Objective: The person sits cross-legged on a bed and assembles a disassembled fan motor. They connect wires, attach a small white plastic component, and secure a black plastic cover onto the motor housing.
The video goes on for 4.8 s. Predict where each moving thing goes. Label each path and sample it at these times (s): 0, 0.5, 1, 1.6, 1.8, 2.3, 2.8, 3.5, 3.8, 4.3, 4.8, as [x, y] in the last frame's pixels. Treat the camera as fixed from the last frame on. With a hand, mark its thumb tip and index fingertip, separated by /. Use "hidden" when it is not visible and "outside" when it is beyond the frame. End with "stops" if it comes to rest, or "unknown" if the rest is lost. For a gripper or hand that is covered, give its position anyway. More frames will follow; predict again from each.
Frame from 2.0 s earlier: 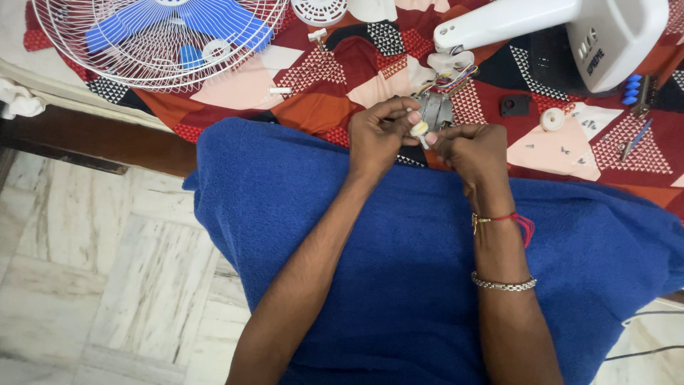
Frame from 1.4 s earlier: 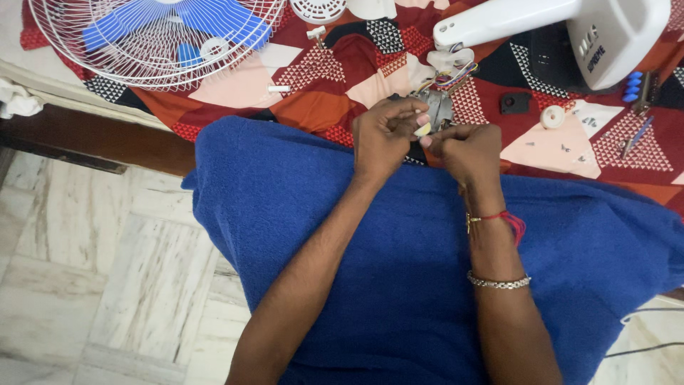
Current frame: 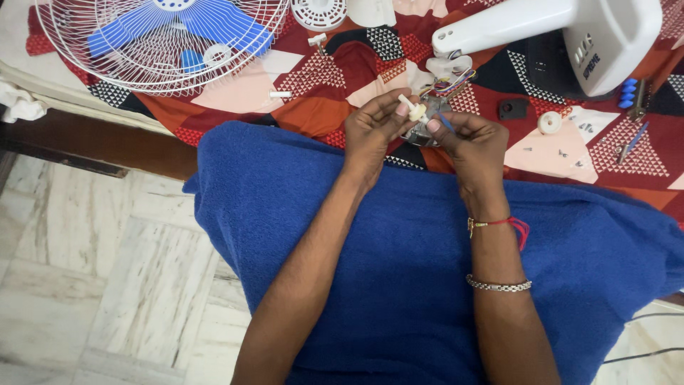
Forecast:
left hand: [405, 107]/[408, 92] [402, 107]/[401, 101] [397, 102]/[399, 107] [405, 105]/[403, 106] [406, 106]/[402, 108] [407, 107]/[402, 107] [406, 107]/[400, 107] [406, 108]/[401, 109] [400, 104]/[395, 106] stops
right hand: [431, 124]/[433, 114] [445, 108]/[442, 102] [424, 112]/[425, 115] [433, 117]/[434, 103] [430, 119]/[432, 101] [429, 119]/[433, 104] [431, 120]/[432, 107] [433, 117]/[435, 108] [425, 118]/[427, 103] stops

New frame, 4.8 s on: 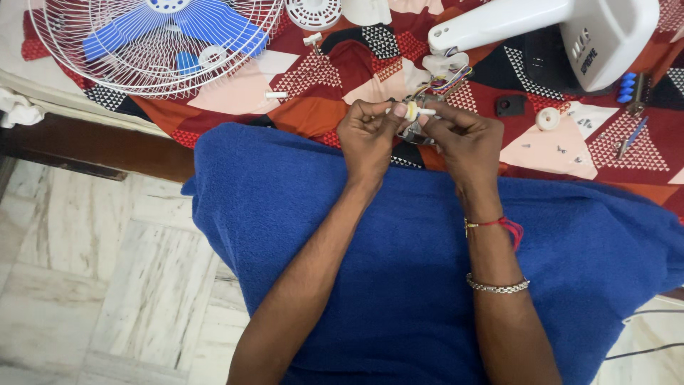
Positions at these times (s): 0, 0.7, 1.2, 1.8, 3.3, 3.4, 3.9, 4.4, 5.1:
white plastic gear with shaft: [413, 111] [414, 110] [404, 105] [406, 103] [395, 99] [391, 97] [384, 100] [388, 101] [442, 93]
thin blue tool: hidden hidden [446, 128] hidden [501, 125] [503, 124] [510, 130] [498, 137] [498, 137]
left hand: [400, 107]/[393, 107] [401, 108]/[392, 109] [389, 101]/[386, 106] [391, 101]/[388, 105] [379, 103]/[378, 100] [374, 100]/[374, 99] [367, 97]/[367, 101] [367, 98]/[370, 103] [375, 104]/[373, 95]
right hand: [424, 118]/[426, 102] [424, 120]/[426, 104] [428, 115]/[435, 106] [430, 119]/[432, 105] [496, 135]/[509, 118] [498, 138]/[509, 115] [502, 130]/[511, 114] [549, 103]/[567, 95] [457, 106]/[456, 96]

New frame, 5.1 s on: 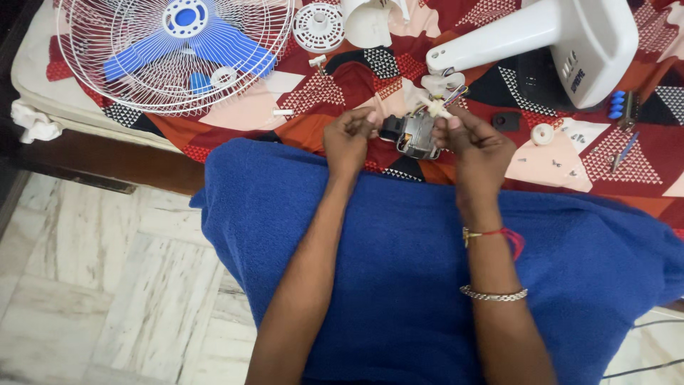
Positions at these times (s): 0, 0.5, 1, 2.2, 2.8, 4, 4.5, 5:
white plastic gear with shaft: [437, 108] [476, 125] [489, 125] [403, 135] [407, 136] [410, 138] [413, 141] [414, 142]
metal fan motor: [421, 136] [424, 136] [426, 136] [422, 118] [428, 120] [433, 121] stops
left hand: [375, 118]/[373, 110] [385, 132]/[389, 113] [389, 129]/[387, 116] [381, 130]/[391, 145] [387, 133]/[392, 143] [393, 135]/[396, 130] [395, 135]/[399, 130] [396, 138]/[402, 132]
right hand: [451, 120]/[451, 110] [489, 142]/[477, 138] [501, 140]/[488, 138] [416, 138]/[422, 130] [417, 141]/[420, 131] [417, 145]/[424, 138] stops

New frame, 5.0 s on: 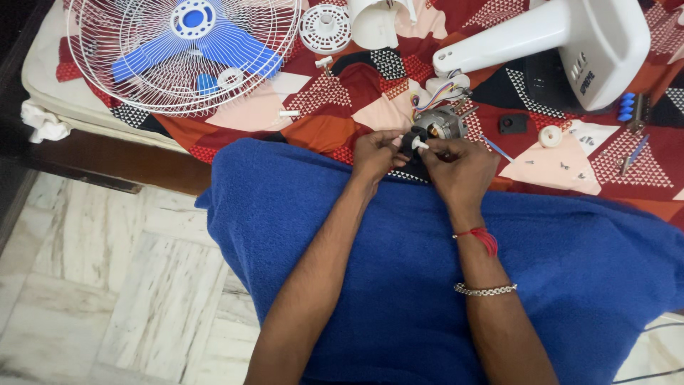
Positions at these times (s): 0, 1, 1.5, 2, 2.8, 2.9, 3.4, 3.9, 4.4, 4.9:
white plastic gear with shaft: [418, 143] [417, 142] [414, 146] [412, 145] [404, 134] [404, 134] [404, 134] [403, 130] [392, 129] [392, 129]
metal fan motor: [440, 126] [440, 125] [436, 125] [435, 127] [430, 128] [431, 129] [428, 121] [429, 117] [420, 119] [420, 122]
left hand: [400, 140]/[406, 134] [397, 141]/[405, 134] [399, 137]/[405, 132] [397, 137]/[403, 132] [403, 143]/[398, 131] [401, 142]/[398, 132] [400, 132]/[395, 130] [400, 133]/[397, 129] [384, 129]/[385, 127] [384, 131]/[380, 128]
right hand: [424, 148]/[431, 142] [421, 148]/[429, 139] [419, 152]/[428, 135] [422, 153]/[427, 141] [439, 133]/[438, 126] [459, 125]/[455, 118] [441, 134]/[450, 123] [410, 132]/[414, 126] [469, 118]/[473, 112] [549, 153]/[576, 123]

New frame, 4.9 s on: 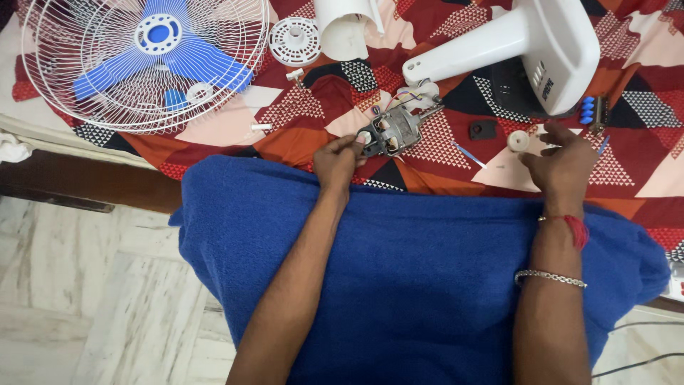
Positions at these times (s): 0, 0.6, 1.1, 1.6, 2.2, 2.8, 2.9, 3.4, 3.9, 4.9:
round white plastic knob: [518, 141] [517, 143] [528, 120] [414, 129] [391, 144] [519, 140] [519, 140] hidden hidden [519, 143]
black plastic cover: [482, 130] [482, 130] [482, 130] [482, 130] [482, 130] [482, 130] [482, 130] [482, 130] [489, 112] [382, 143]
right hand: [522, 156]/[545, 126] [510, 152]/[510, 131] [514, 129]/[527, 105] [407, 141]/[416, 110] [388, 156]/[400, 129] [516, 141]/[540, 125] [517, 142]/[540, 120] [486, 146]/[492, 109] [476, 130]/[531, 91] [389, 151]/[390, 134]

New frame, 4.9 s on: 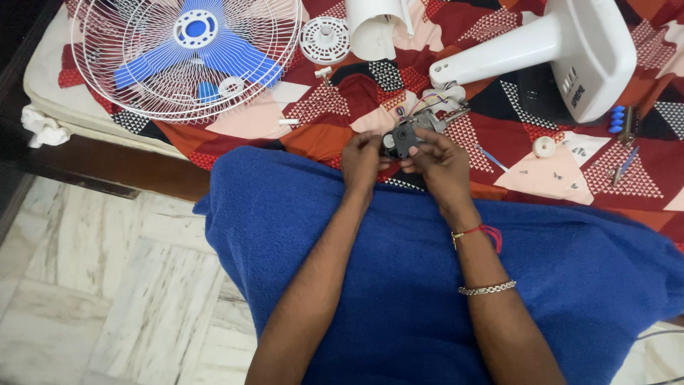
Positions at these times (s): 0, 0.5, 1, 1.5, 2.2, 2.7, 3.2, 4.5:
left hand: [377, 135]/[379, 134] [380, 136]/[377, 132] [388, 137]/[385, 133] [379, 137]/[376, 130] [384, 137]/[386, 129] [386, 136]/[386, 128] [385, 138]/[386, 129] [392, 139]/[389, 129]
right hand: [411, 148]/[413, 131] [408, 154]/[407, 143] [395, 164]/[410, 145] [394, 163]/[409, 147] [398, 166]/[407, 154] [398, 165]/[404, 159] [399, 166]/[403, 162] [402, 155]/[405, 139]

